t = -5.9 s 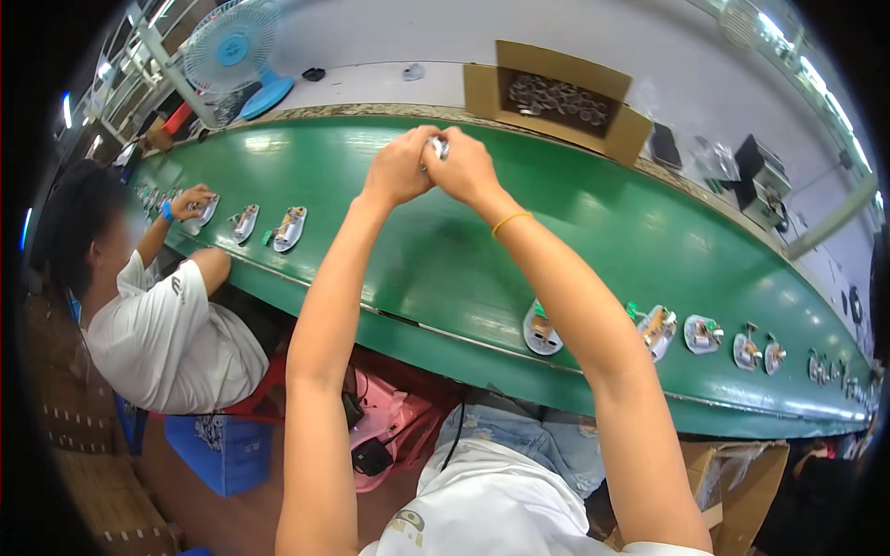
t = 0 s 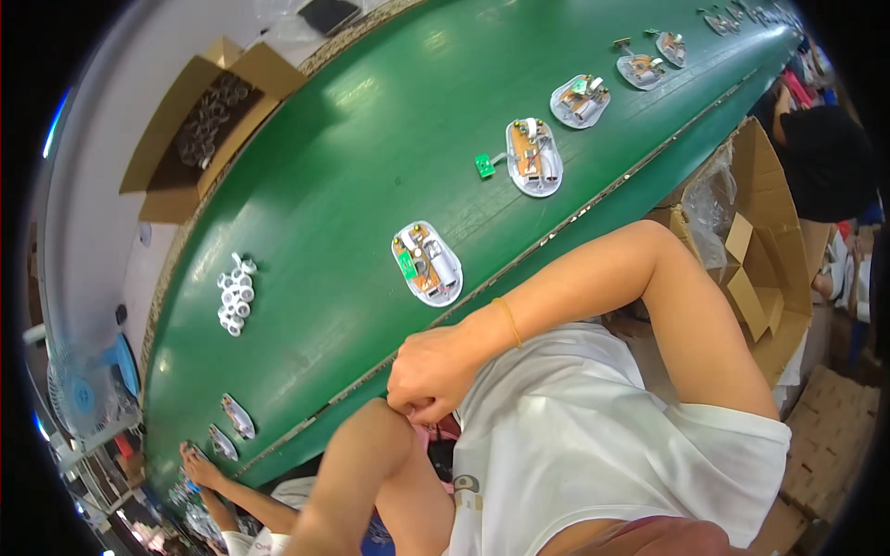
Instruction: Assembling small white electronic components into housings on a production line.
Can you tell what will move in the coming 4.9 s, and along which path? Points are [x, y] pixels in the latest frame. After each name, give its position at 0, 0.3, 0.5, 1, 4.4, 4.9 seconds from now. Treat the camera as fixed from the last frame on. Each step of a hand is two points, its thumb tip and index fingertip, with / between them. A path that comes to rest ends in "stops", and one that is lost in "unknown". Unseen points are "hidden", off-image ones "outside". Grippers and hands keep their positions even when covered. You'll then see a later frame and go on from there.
right hand: [418, 416]/[422, 404] [427, 412]/[429, 400] [421, 411]/[423, 401] [423, 408]/[422, 404] [419, 413]/[410, 413] [414, 424]/[407, 424]

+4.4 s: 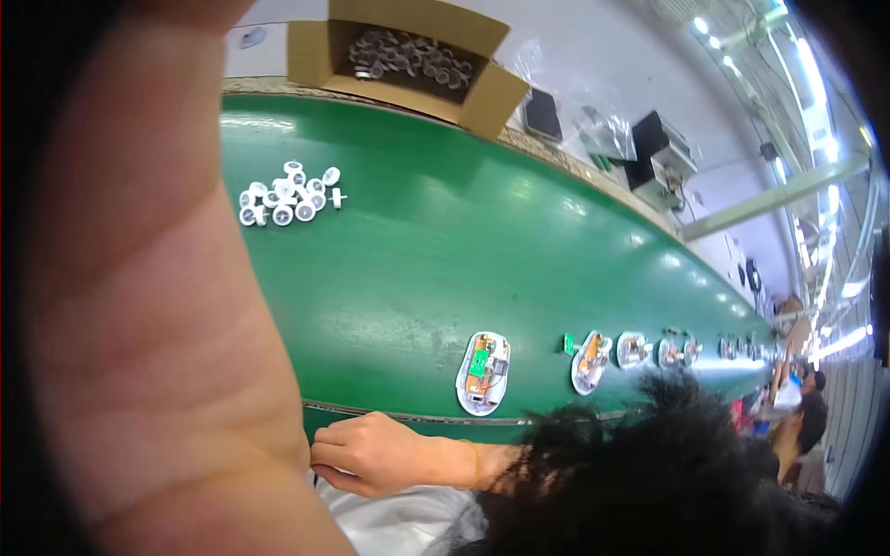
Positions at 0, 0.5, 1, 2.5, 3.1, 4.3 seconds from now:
right hand: [326, 467]/[319, 461] [311, 472]/[304, 467] [311, 471]/[312, 466] [314, 430]/[307, 431] [298, 413]/[294, 411] [309, 275]/[306, 257]

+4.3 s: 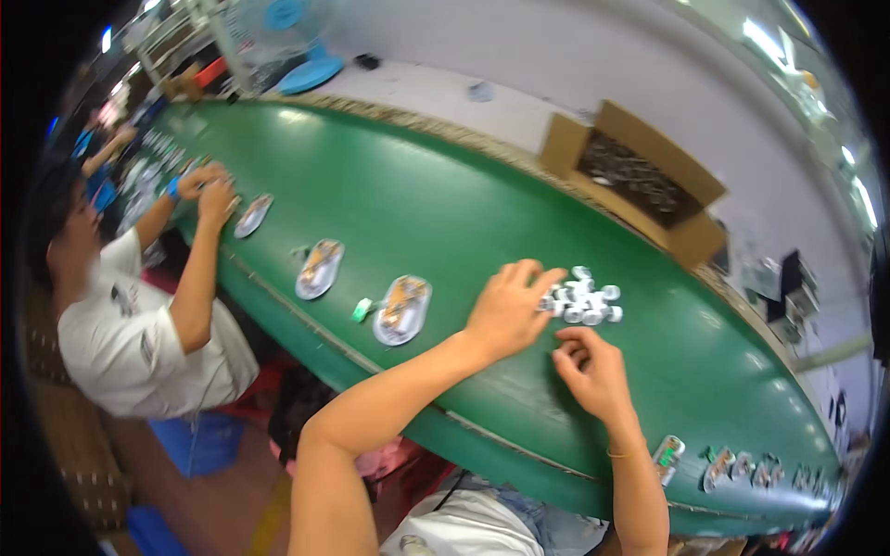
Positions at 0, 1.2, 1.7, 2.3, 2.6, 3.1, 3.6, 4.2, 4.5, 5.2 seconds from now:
white scroll wheel: hidden [550, 338] [558, 341] [585, 356] [578, 386] [576, 392] [570, 386] [567, 386] [564, 383] [575, 386]
mouse base with circuit boards: [402, 309] [402, 309] [402, 309] [471, 355] [559, 414] [564, 421] [559, 415] [555, 413] [552, 412] [564, 406]
left hand: [541, 313]/[554, 277] [529, 341]/[558, 302] [388, 268]/[402, 251] [468, 334]/[481, 325] [545, 389]/[556, 378] [543, 388]/[553, 379] [541, 388]/[549, 382] [543, 386]/[547, 380] [542, 383]/[543, 377] [535, 395]/[553, 388]
right hand: [559, 359]/[558, 344] [537, 352]/[545, 335] [545, 341]/[555, 337] [578, 365]/[583, 344] [565, 398]/[572, 379] [564, 396]/[570, 377] [564, 394]/[567, 378] [566, 394]/[561, 377] [564, 392]/[558, 379] [577, 448]/[574, 433]

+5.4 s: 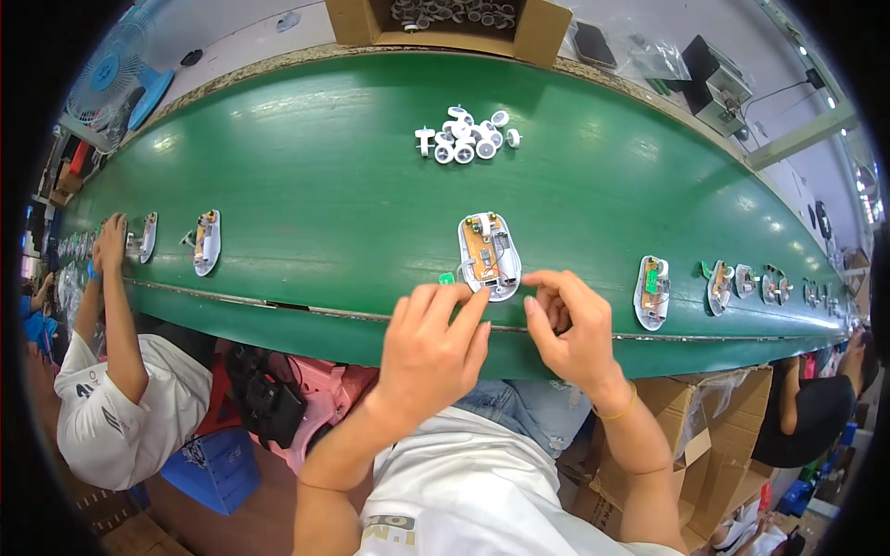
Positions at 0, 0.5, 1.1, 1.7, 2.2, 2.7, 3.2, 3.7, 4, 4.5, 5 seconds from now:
white scroll wheel: [484, 224] [484, 224] [484, 224] [484, 224] [484, 224] hidden hidden hidden hidden [512, 262] [522, 263]
mouse base with circuit boards: [652, 292] [652, 292] [652, 292] [652, 292] [652, 292] [652, 292] [664, 287] [665, 284] [654, 275] [632, 258] [623, 248]
mouse base with circuit boards: [488, 256] [488, 256] [488, 256] [488, 256] [488, 256] [495, 262] [489, 268] [497, 274] [505, 276] [488, 263] [492, 266]
left hand: [482, 328]/[490, 293] [495, 333]/[487, 282] [498, 331]/[490, 282] [503, 321]/[490, 274] [505, 316]/[497, 282] [497, 328]/[500, 302] [500, 321]/[493, 278] [498, 314]/[492, 276] [501, 314]/[497, 275] [465, 282]/[474, 243] [471, 291]/[483, 249]
right hand: [533, 309]/[526, 290] [527, 319]/[520, 306] [517, 323]/[512, 310] [520, 323]/[512, 311] [529, 312]/[523, 309] [528, 309]/[513, 269] [651, 286]/[665, 265] [656, 287]/[670, 268] [650, 290]/[660, 269] [633, 271]/[645, 257] [633, 259]/[646, 246]

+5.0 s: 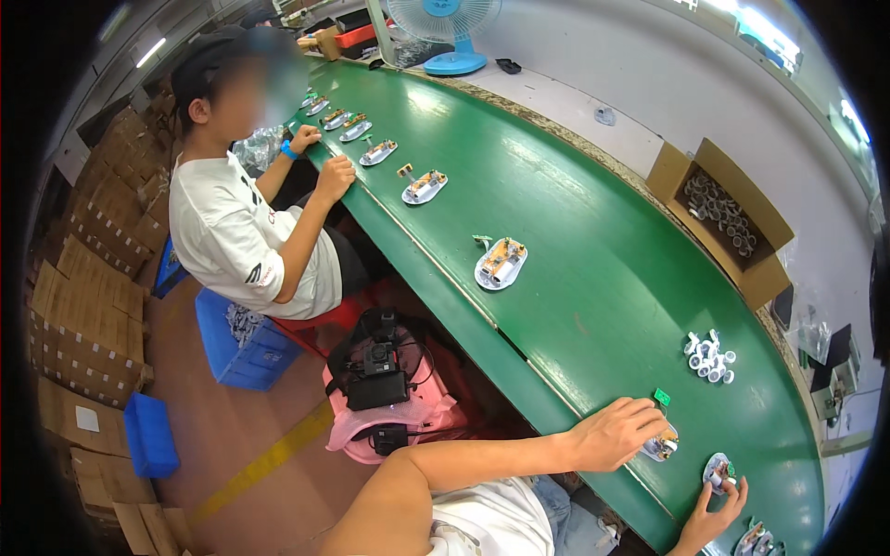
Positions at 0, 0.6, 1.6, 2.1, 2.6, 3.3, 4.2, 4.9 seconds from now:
mouse base with circuit boards: [719, 474] [715, 477] [717, 475] [717, 478] [718, 479] [719, 478] [737, 466] [737, 466]
mouse base with circuit boards: [501, 264] [501, 264] [501, 264] [513, 269] [515, 271] [515, 271] [648, 352] [648, 357]
left hand: [634, 444]/[666, 426] [636, 434]/[666, 413] [500, 276]/[497, 247] [517, 284]/[519, 255] [518, 286]/[526, 260] [514, 282]/[524, 261] [640, 364]/[665, 350] [633, 341]/[659, 330]
right hand: [717, 485]/[730, 481] [709, 495]/[732, 482] [710, 501]/[732, 481] [709, 501]/[731, 482] [709, 498]/[729, 481] [709, 496]/[728, 480] [695, 395]/[700, 379] [703, 366]/[708, 354]

